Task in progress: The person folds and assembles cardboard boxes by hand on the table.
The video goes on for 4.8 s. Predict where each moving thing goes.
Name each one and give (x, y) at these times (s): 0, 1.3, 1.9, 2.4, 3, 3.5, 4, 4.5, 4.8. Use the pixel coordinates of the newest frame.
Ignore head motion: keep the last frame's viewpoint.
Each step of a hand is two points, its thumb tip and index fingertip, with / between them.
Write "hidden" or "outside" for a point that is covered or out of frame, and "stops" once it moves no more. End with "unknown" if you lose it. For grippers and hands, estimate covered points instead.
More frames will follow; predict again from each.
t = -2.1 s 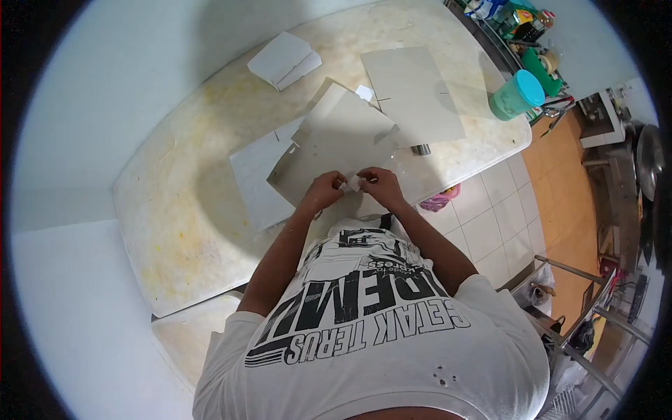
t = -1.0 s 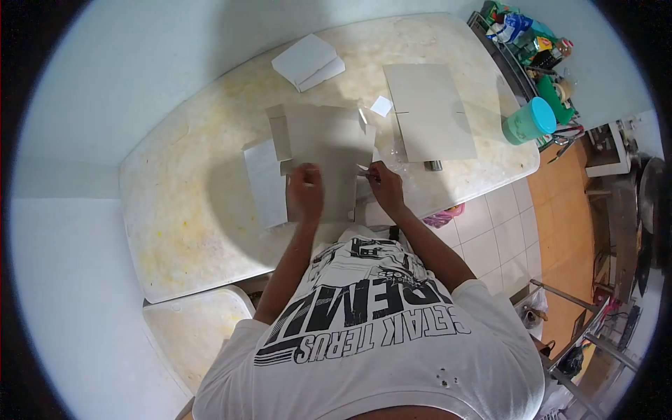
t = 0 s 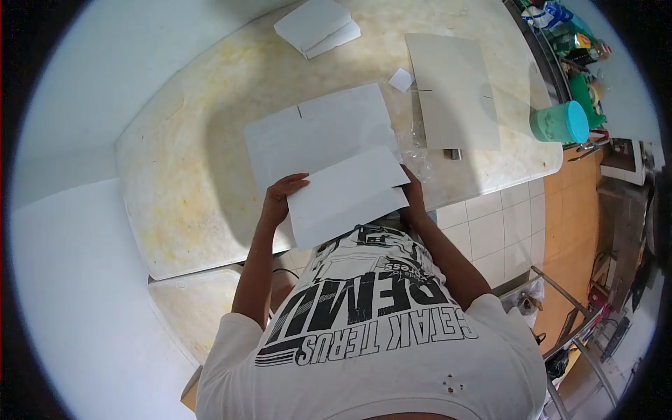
white and grey cardboard box with flaps: (346, 196) (340, 187) (320, 176) (343, 183) (377, 169) (351, 176) (359, 201) (375, 208) (371, 196)
left hand: (303, 195)/(308, 183) (287, 218)/(297, 179) (289, 138)/(316, 146) (328, 146)/(334, 143) (369, 125)/(374, 115) (331, 121)/(363, 133) (383, 154)/(394, 160) (417, 171)/(420, 181) (365, 140)/(366, 137)
right hand: (387, 187)/(389, 168) (372, 177)/(374, 175) (355, 149)/(359, 149) (351, 151)/(354, 140) (388, 134)/(400, 103) (353, 181)/(362, 124) (375, 190)/(374, 161) (400, 209)/(399, 182) (405, 205)/(402, 176)

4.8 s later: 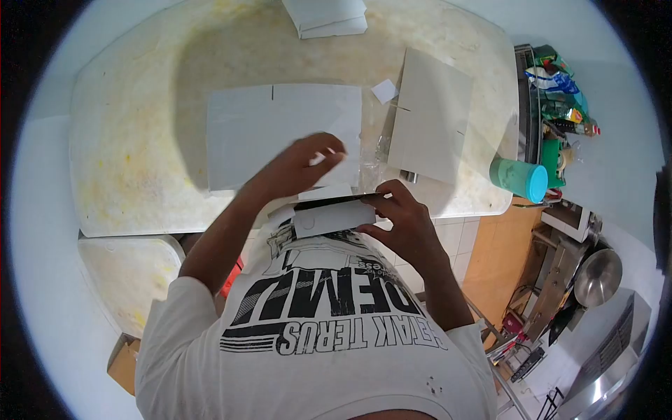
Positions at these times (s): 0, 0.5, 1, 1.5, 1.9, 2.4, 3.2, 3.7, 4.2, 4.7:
white and grey cardboard box with flaps: (331, 214) (337, 223) (327, 238) (317, 240) (318, 242) (322, 236) (316, 234) stops
left hand: (342, 157)/(341, 152) (335, 246)/(341, 216) (327, 234)/(340, 235) (292, 260)/(327, 242) (289, 262)/(326, 245) (334, 252)/(339, 234) (338, 230)/(343, 229) (347, 222)/(352, 224) (345, 221)/(352, 226) (344, 215)/(351, 219)
right hand: (362, 231)/(366, 203) (359, 242)/(367, 216) (355, 260)/(365, 233) (347, 258)/(357, 233) (349, 256)/(357, 232) (351, 254)/(359, 228) (355, 244)/(359, 244) (356, 240)/(356, 232) (354, 243)/(352, 244) (353, 244)/(355, 236)

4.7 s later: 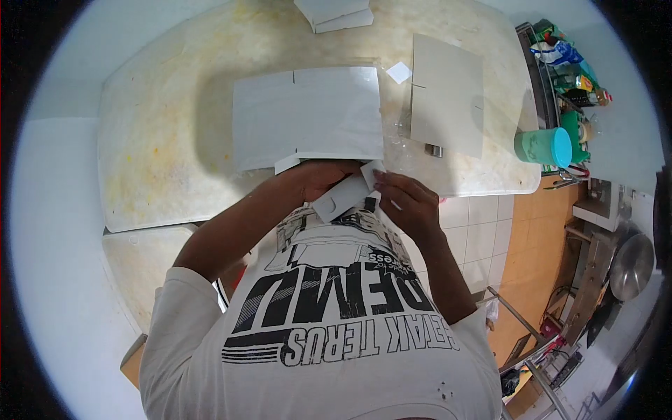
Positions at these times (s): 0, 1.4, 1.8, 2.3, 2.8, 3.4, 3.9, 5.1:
white and grey cardboard box with flaps: (339, 189) (282, 144) (274, 144) (297, 143) (285, 129) (286, 126) (282, 136) (279, 132)
left hand: (367, 163)/(376, 172) (334, 112)/(343, 106) (321, 104)/(333, 100) (332, 109)/(344, 105) (327, 100)/(341, 98) (341, 96)/(350, 97) (328, 100)/(336, 97) (337, 106)/(339, 102)
right hand: (379, 195)/(380, 182) (373, 118)/(363, 91) (364, 111)/(354, 99) (371, 123)/(354, 112) (369, 134)/(353, 115) (379, 105)/(374, 90) (368, 107)/(360, 95) (376, 114)/(354, 100)

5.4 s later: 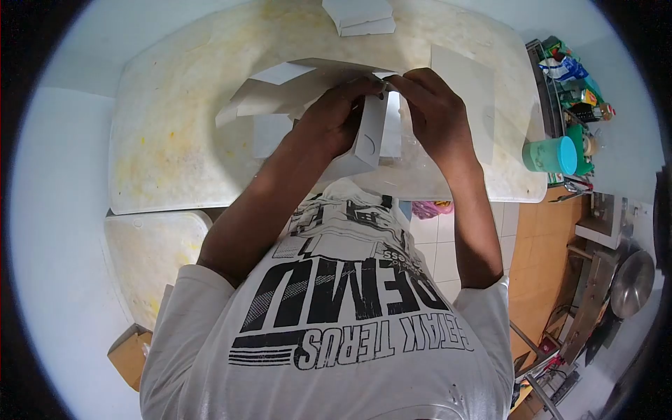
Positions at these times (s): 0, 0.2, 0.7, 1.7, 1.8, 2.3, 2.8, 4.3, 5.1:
white and grey cardboard box with flaps: (315, 103) (314, 106) (320, 110) (323, 104) (322, 109) (311, 126) (329, 102) (312, 118) (321, 102)
left hand: (379, 80)/(383, 80) (376, 84)/(376, 86) (372, 86)/(372, 84) (366, 86)/(368, 84) (356, 90)/(361, 87) (327, 119)/(337, 111) (364, 119)/(358, 113) (346, 140)/(346, 133) (348, 130)/(347, 124)
right hand: (416, 102)/(393, 81) (417, 103)/(392, 83) (408, 105)/(394, 91) (389, 97)/(390, 88) (388, 93)/(389, 88) (378, 115)/(370, 113) (369, 123)/(363, 129) (355, 142)/(352, 148) (359, 138)/(364, 139)

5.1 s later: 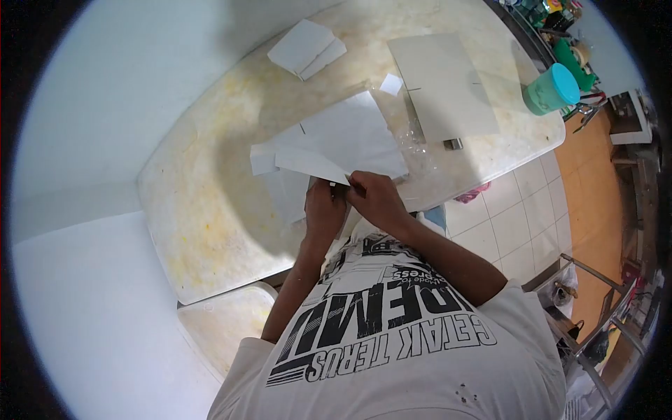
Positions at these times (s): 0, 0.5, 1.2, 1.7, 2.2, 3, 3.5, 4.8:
white and grey cardboard box with flaps: (304, 173) (301, 175) (302, 194) (303, 186) (308, 191) (312, 194) (302, 198) (269, 157)
left hand: (340, 185)/(337, 178) (336, 189)/(331, 181) (334, 200)/(333, 189) (335, 188)/(331, 180) (342, 187)/(337, 180) (336, 183)/(335, 178) (327, 182)/(323, 175) (316, 127)/(330, 121)
right hand: (350, 190)/(356, 188) (350, 180)/(352, 182) (358, 192)/(356, 190) (350, 186)/(352, 185) (355, 187)/(354, 183) (350, 187)/(361, 174) (343, 187)/(352, 181) (342, 192)/(338, 149)

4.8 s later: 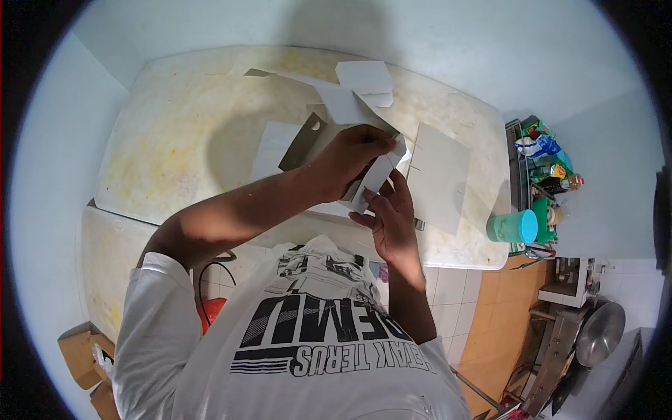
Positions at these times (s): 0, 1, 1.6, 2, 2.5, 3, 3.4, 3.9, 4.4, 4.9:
white and grey cardboard box with flaps: (336, 131) (363, 128) (378, 130) (382, 119) (356, 105) (348, 138) (355, 154) (345, 175) (333, 192) (339, 219)
left hand: (392, 140)/(393, 144) (393, 197)/(394, 185) (432, 155)/(411, 161) (444, 121)/(424, 139) (406, 91)/(393, 118) (384, 158)/(386, 142) (380, 167)/(387, 160) (361, 175)/(367, 174) (348, 208)/(364, 197) (341, 245)/(351, 234)
right hand: (371, 193)/(379, 165) (426, 171)/(406, 154) (425, 177)/(395, 158) (419, 189)/(388, 164) (388, 179)/(372, 160) (359, 181)/(393, 157) (385, 178)/(402, 160) (370, 201)/(389, 178) (360, 216)/(364, 192) (367, 247)/(365, 236)

